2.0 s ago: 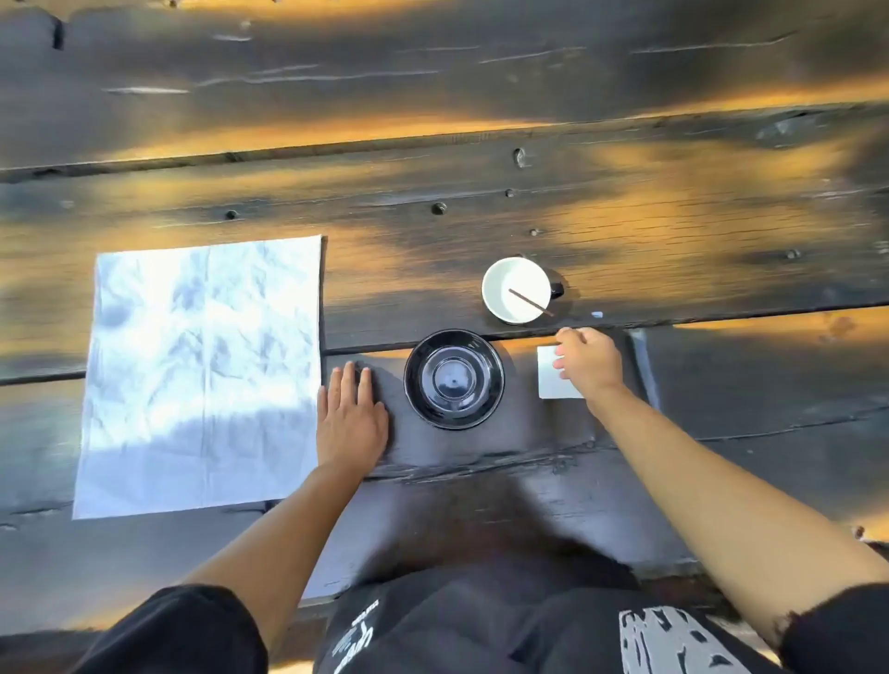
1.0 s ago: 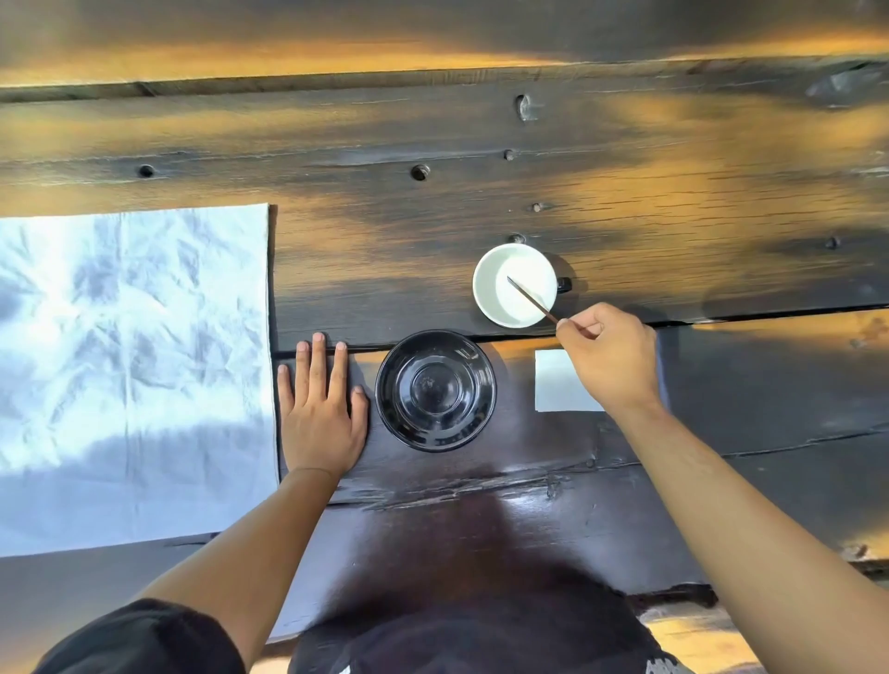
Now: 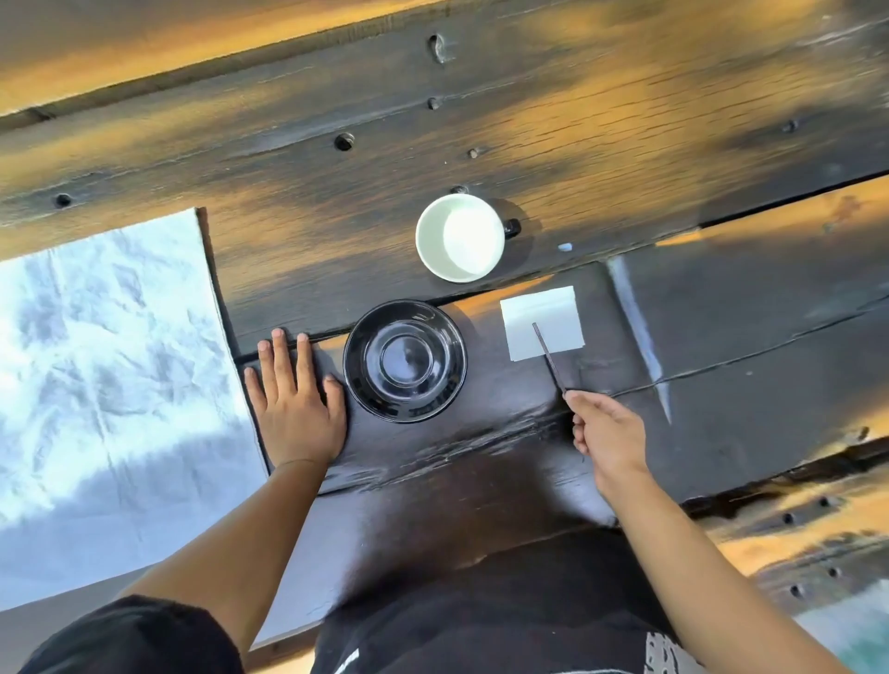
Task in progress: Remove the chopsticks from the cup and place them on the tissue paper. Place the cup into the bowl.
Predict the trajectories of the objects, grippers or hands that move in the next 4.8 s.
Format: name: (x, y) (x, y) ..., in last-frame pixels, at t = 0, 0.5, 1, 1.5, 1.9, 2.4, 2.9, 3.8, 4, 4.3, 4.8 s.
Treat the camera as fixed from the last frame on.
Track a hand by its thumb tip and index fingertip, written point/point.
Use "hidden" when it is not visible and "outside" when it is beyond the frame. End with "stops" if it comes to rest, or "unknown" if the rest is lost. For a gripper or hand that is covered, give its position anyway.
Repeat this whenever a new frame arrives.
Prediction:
black cup with white interior: (461, 238) (461, 238) (461, 238) (461, 238) (463, 238) (462, 243) (430, 251) (397, 362) (396, 361) (398, 358) (406, 359)
right hand: (569, 402)/(565, 399) (569, 394)/(564, 404) (566, 346)/(552, 347) (528, 206)/(512, 220) (511, 224)/(505, 236) (511, 234)/(513, 251) (485, 249)/(494, 269) (448, 342)/(461, 366) (448, 342)/(459, 366) (452, 342)/(464, 365) (464, 340)/(472, 364)

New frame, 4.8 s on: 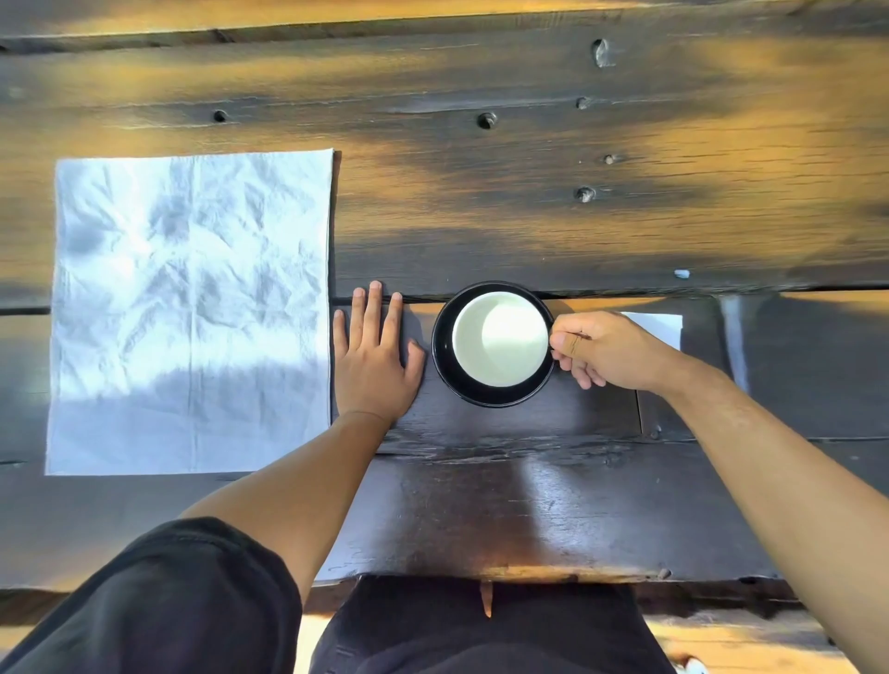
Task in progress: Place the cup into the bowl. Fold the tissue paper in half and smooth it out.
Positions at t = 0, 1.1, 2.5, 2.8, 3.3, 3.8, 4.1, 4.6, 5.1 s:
left hand: (406, 341)/(388, 295) (407, 342)/(389, 295) (426, 591)/(413, 554) (372, 607)/(367, 608) (234, 590)/(238, 592) (146, 564)/(137, 589) (118, 540)/(104, 565) (69, 406)/(70, 363) (97, 398)/(90, 354)
right hand: (559, 336)/(564, 362) (553, 332)/(547, 342) (550, 553)/(539, 525) (518, 571)/(514, 580) (384, 565)/(381, 590) (315, 530)/(308, 551) (270, 509)/(257, 525) (102, 395)/(111, 362) (107, 389)/(133, 345)

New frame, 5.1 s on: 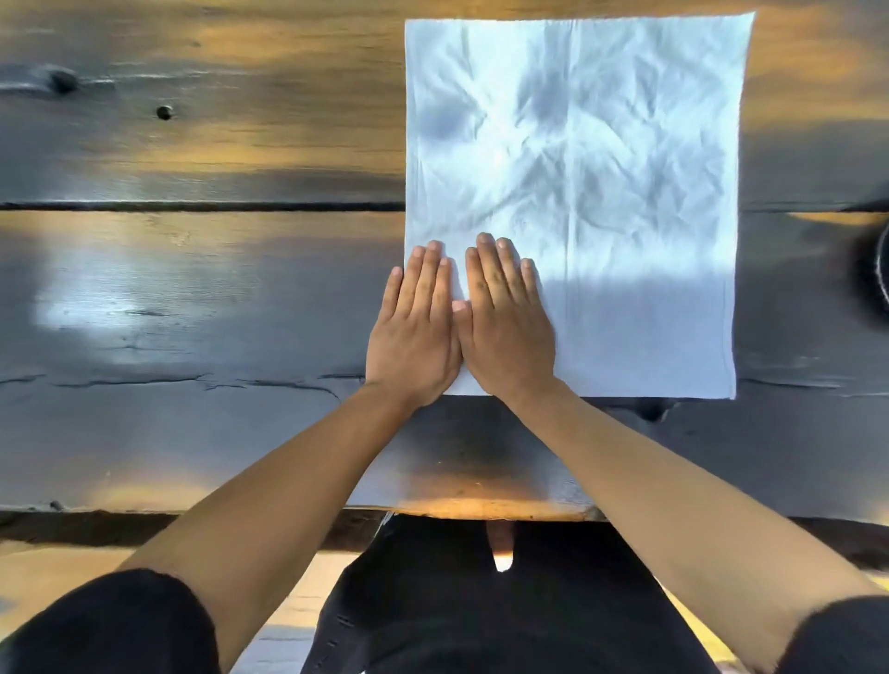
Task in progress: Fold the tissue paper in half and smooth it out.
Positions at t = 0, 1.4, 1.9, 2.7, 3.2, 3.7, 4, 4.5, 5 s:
left hand: (454, 310)/(436, 260) (459, 292)/(434, 236) (455, 272)/(431, 213) (461, 262)/(425, 200) (452, 168)/(430, 106) (462, 159)/(434, 99) stops
right hand: (469, 299)/(484, 252) (585, 286)/(615, 235) (459, 242)/(480, 191) (660, 223)/(703, 172) (454, 137)/(470, 90) (619, 139)/(655, 80) (659, 118)/(699, 71) (463, 154)/(480, 105) (658, 130)/(701, 75)

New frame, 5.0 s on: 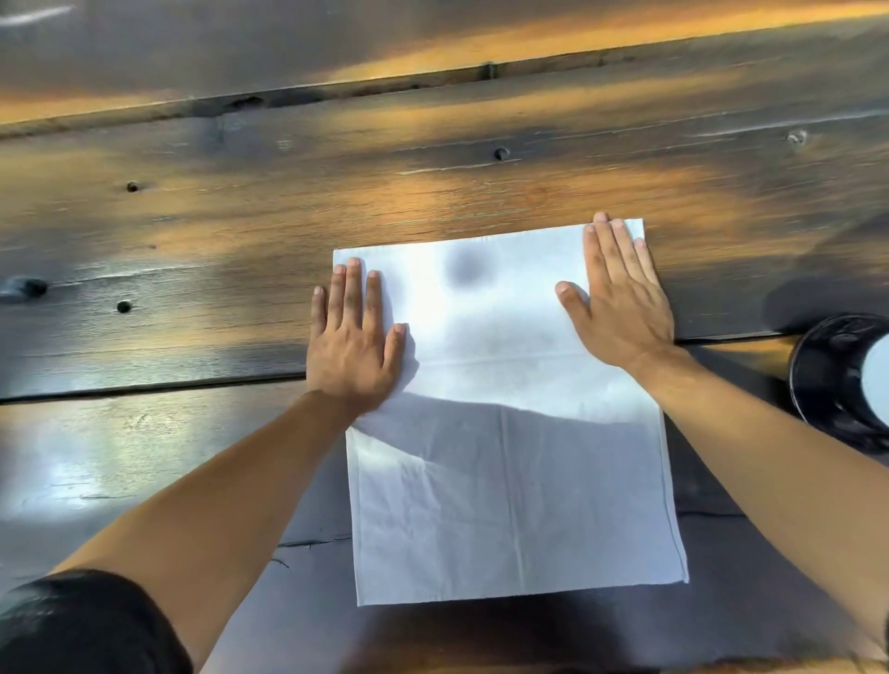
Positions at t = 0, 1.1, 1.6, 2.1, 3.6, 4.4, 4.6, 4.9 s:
large white cloth napkin: (500, 409) (503, 405) (501, 402) (498, 361) (494, 417) (494, 426) stops
left hand: (395, 323)/(367, 273) (334, 261)/(343, 241) (329, 249)/(329, 251) (282, 225)/(289, 238) (339, 513)/(332, 497) (345, 530)/(339, 514) (350, 516)/(330, 509) (348, 437)/(329, 396)
right hand: (569, 281)/(601, 230) (633, 230)/(619, 210) (646, 208)/(645, 214) (710, 172)/(703, 178) (676, 490)/(668, 473) (667, 491)/(669, 472) (670, 482)/(678, 451) (497, 419)/(500, 382)

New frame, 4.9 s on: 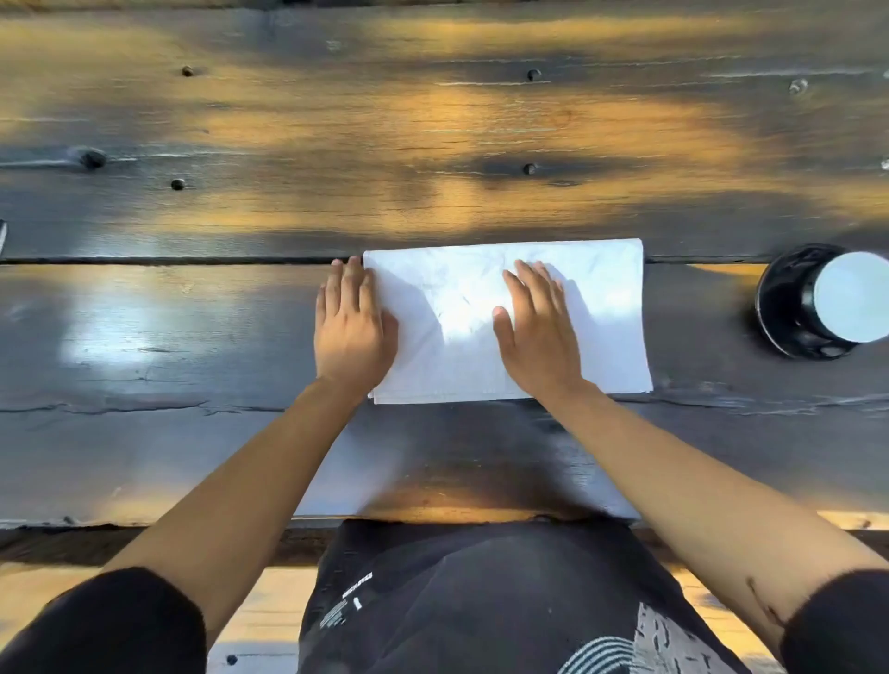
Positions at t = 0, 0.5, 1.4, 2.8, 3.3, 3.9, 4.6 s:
left hand: (378, 316)/(362, 283) (391, 299)/(376, 253) (397, 302)/(376, 254) (396, 298)/(375, 253) (399, 368)/(387, 317) stops
right hand: (508, 307)/(513, 280) (377, 282)/(382, 245) (575, 268)/(601, 226) (574, 269)/(600, 233) (383, 351)/(397, 307) (578, 350)/(609, 303) (435, 354)/(444, 309)

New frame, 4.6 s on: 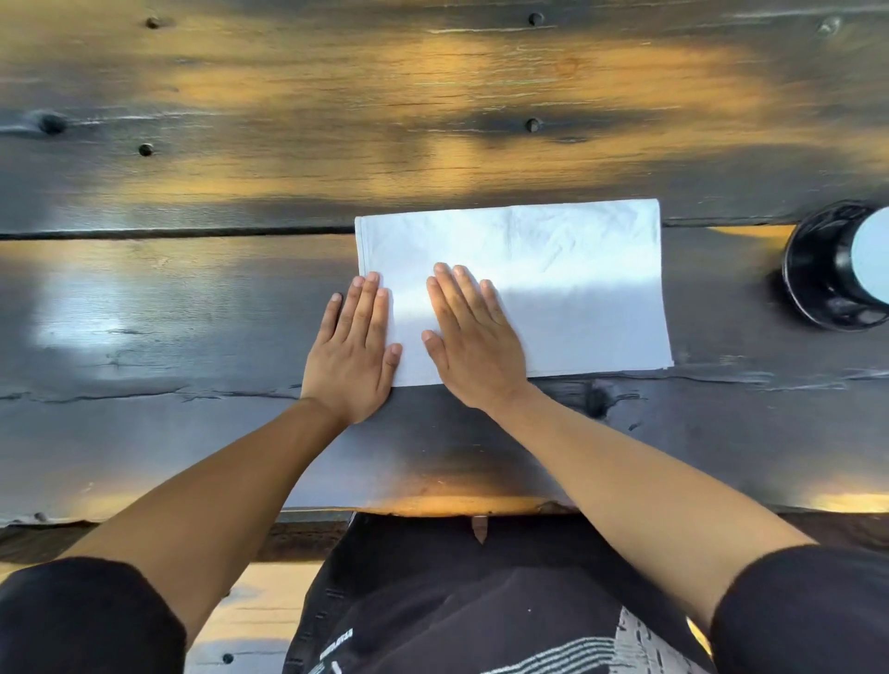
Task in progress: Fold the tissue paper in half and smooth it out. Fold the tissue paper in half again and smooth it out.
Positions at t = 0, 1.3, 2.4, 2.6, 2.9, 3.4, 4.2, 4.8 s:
large white cloth napkin: (513, 292) (513, 292) (549, 266) (538, 239) (514, 206) (494, 148) (501, 215) (499, 239)
left hand: (392, 341)/(375, 290) (576, 223)/(585, 201) (657, 147)/(665, 144) (615, 94)/(617, 91) (501, 31)/(498, 25) outside (421, 250)/(409, 245) (427, 305)/(423, 302)
right hand: (433, 328)/(443, 279) (664, 339)/(685, 324) (688, 302)/(687, 305) (700, 247)/(700, 261) (662, 112)/(674, 125) outside (593, 236)/(593, 229) (592, 274)/(588, 271)

